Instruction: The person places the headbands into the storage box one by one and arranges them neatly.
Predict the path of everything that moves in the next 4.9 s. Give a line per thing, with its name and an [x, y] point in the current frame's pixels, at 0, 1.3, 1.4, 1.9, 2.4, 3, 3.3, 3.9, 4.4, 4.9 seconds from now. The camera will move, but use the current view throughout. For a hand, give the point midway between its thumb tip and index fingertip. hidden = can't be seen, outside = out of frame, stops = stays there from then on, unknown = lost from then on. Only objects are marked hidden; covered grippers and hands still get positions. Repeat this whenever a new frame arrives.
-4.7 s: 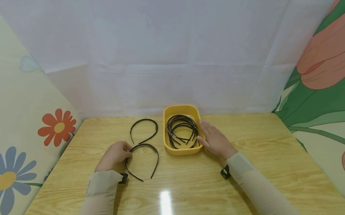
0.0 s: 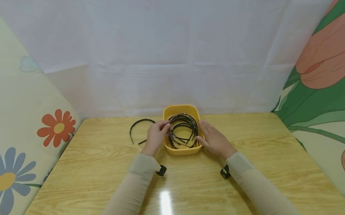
left hand: [160, 122] [158, 122] [156, 122] [145, 122] [130, 123] [121, 129] [121, 132] [121, 134] [122, 134] [124, 134]

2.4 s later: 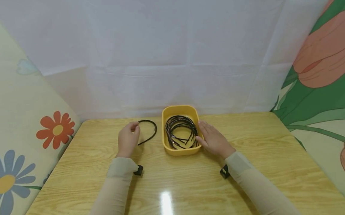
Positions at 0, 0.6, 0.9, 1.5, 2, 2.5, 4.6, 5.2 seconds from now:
thin black headband: [143, 131] [143, 131] [143, 131] [143, 132] [144, 132] [145, 133] [153, 122] [164, 121]
left hand: [129, 124] [120, 130] [120, 133] [121, 135] [121, 135] [123, 135] [130, 124] [140, 124]

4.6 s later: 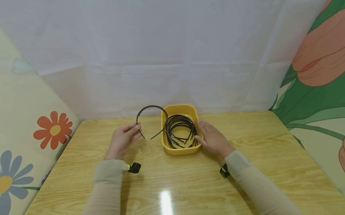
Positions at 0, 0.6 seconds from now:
thin black headband: [152, 121] [162, 121]
left hand: [128, 124] [138, 124]

